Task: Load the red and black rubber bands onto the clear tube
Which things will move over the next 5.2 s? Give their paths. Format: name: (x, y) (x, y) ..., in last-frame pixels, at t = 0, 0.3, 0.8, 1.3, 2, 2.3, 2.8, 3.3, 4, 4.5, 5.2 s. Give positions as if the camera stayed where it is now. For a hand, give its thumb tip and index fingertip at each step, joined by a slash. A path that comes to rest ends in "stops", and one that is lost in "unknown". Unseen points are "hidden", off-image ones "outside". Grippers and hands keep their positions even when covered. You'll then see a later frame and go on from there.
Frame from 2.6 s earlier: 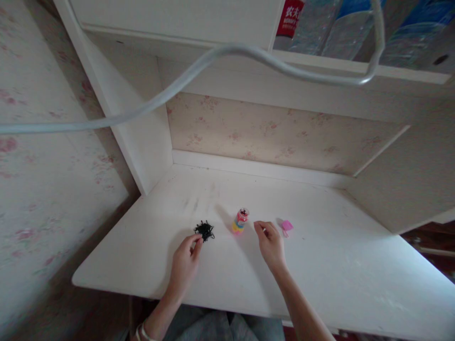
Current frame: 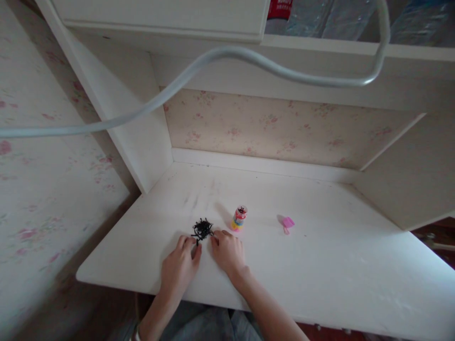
small black rubber band: (212, 233) (213, 231) (243, 213) (243, 209) (241, 209) hidden hidden hidden hidden hidden hidden
small black rubber band: (196, 239) (194, 237) (193, 236) (192, 236) (191, 235) (190, 235) (200, 224) (244, 207) hidden hidden hidden
left hand: (198, 246)/(196, 242) (194, 245)/(194, 242) (188, 240)/(190, 238) (186, 239)/(189, 237) (186, 237)/(187, 235) (186, 234)/(185, 234) (198, 226)/(197, 225) (242, 207)/(242, 206) (230, 223)/(231, 222) (217, 260)/(224, 259) (204, 252)/(206, 248)
right hand: (216, 237)/(214, 240) (218, 235)/(216, 238) (247, 216)/(244, 218) (249, 209)/(246, 211) (245, 212)/(241, 212) (256, 222)/(251, 222) (251, 249)/(244, 250) (254, 247)/(246, 249) (254, 248)/(246, 249) (241, 255)/(236, 256) (208, 236)/(204, 225)

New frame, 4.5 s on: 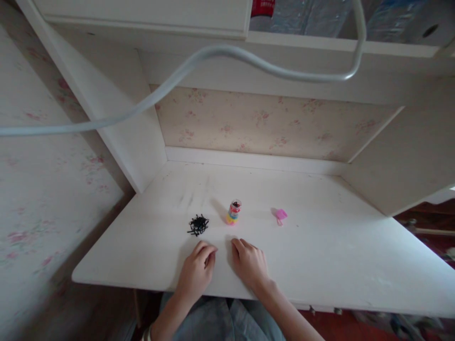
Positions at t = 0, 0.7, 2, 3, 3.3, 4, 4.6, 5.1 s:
small black rubber band: hidden hidden (214, 231) (215, 239) (239, 209) (237, 203) (235, 203) hidden
left hand: (213, 252)/(219, 251) (200, 245)/(202, 242) (211, 239)/(210, 229) (209, 241)/(213, 239) (206, 241)/(210, 239) (207, 241)/(211, 240) (206, 241)/(211, 241) (186, 237)/(188, 236)
right hand: (236, 247)/(232, 248) (203, 230)/(199, 221) (219, 232)/(215, 236) (221, 239)/(217, 244) (246, 212)/(244, 212) (242, 204)/(237, 204) (242, 209)/(235, 205) (253, 220)/(247, 211)

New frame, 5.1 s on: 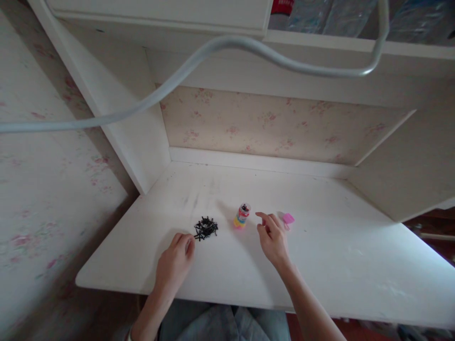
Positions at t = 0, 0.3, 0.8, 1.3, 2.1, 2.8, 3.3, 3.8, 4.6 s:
small black rubber band: (196, 236) (196, 234) (199, 221) (243, 202) hidden hidden hidden hidden hidden
left hand: (192, 242)/(194, 240) (195, 238)/(196, 238) (194, 218)/(193, 221) (239, 198)/(238, 202) (232, 216)/(235, 213) (203, 244)/(201, 238) (197, 241)/(197, 236) (198, 242)/(198, 234) (198, 242)/(199, 239)
right hand: (262, 225)/(255, 216) (258, 233)/(252, 227) (259, 229)/(252, 228) (260, 228)/(252, 227) (259, 228)/(252, 227) (218, 243)/(218, 239) (218, 236)/(217, 232) (221, 236)/(219, 232) (227, 231)/(224, 235)

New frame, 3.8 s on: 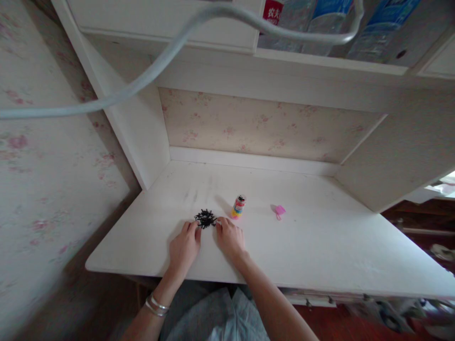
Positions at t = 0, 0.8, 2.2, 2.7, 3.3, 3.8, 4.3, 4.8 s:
small black rubber band: (215, 222) (220, 219) (243, 195) hidden hidden hidden hidden hidden
small black rubber band: (199, 225) (200, 226) (199, 224) (198, 222) (195, 222) (241, 197) (245, 197) hidden
left hand: (198, 230)/(198, 223) (199, 229)/(199, 227) (197, 227)/(198, 225) (197, 228)/(199, 225) (191, 224)/(191, 223) (238, 196)/(239, 197) (244, 197)/(245, 197) (218, 216)/(220, 214)
right hand: (219, 224)/(217, 222) (225, 220)/(222, 224) (248, 194)/(243, 197) (249, 195)/(245, 194) (249, 225)/(245, 222) (236, 232)/(234, 216) (237, 231)/(235, 216) (242, 230)/(239, 223)

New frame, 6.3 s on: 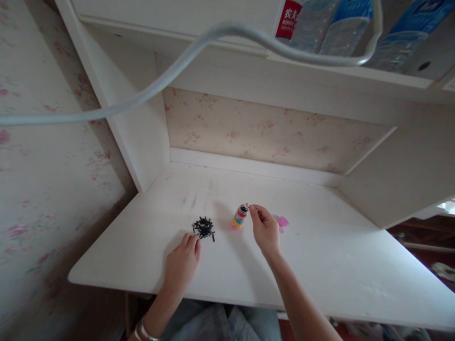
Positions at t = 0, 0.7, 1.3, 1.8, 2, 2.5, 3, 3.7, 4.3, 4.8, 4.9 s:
small black rubber band: (198, 236) (197, 236) (191, 233) (244, 207) (248, 205) (248, 208) hidden hidden hidden hidden hidden
left hand: (198, 242)/(198, 240) (197, 242)/(197, 242) (189, 237)/(190, 237) (243, 211)/(243, 210) (245, 207)/(245, 207) (235, 216)/(246, 207) (241, 216)/(247, 212) (239, 214)/(247, 208) (206, 234)/(213, 227) (196, 243)/(195, 235) (194, 242)/(194, 235)
right hand: (253, 207)/(249, 209) (250, 209)/(246, 211) (251, 231)/(246, 233) (250, 237)/(243, 239) (250, 237)/(243, 239) (249, 238)/(242, 239) (248, 239)/(241, 240) (248, 238)/(241, 241) (248, 239)/(241, 241) (216, 243)/(214, 240) (216, 241)/(214, 242)

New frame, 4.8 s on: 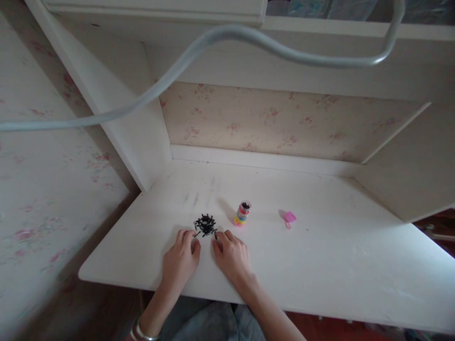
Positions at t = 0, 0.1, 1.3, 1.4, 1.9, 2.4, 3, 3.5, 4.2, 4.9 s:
small black rubber band: (215, 235) (216, 235) (247, 203) (247, 202) (245, 204) hidden hidden hidden hidden hidden
small black rubber band: (196, 234) (196, 235) (198, 235) (198, 235) (198, 235) (199, 235) (197, 235) (201, 231) (247, 204) (248, 204)
left hand: (196, 241)/(196, 234) (195, 240)/(195, 233) (192, 236)/(192, 235) (192, 236)/(192, 235) (192, 237)/(193, 235) (192, 237)/(193, 236) (191, 236)/(193, 235) (200, 233)/(201, 233) (245, 202)/(245, 202) (236, 213)/(246, 205)
right hand: (217, 242)/(215, 238) (218, 239)/(216, 240) (252, 202)/(248, 206) (253, 202)/(248, 204) (249, 209)/(244, 206) (246, 207)/(243, 207) (255, 205)/(248, 204) (263, 225)/(255, 230) stops

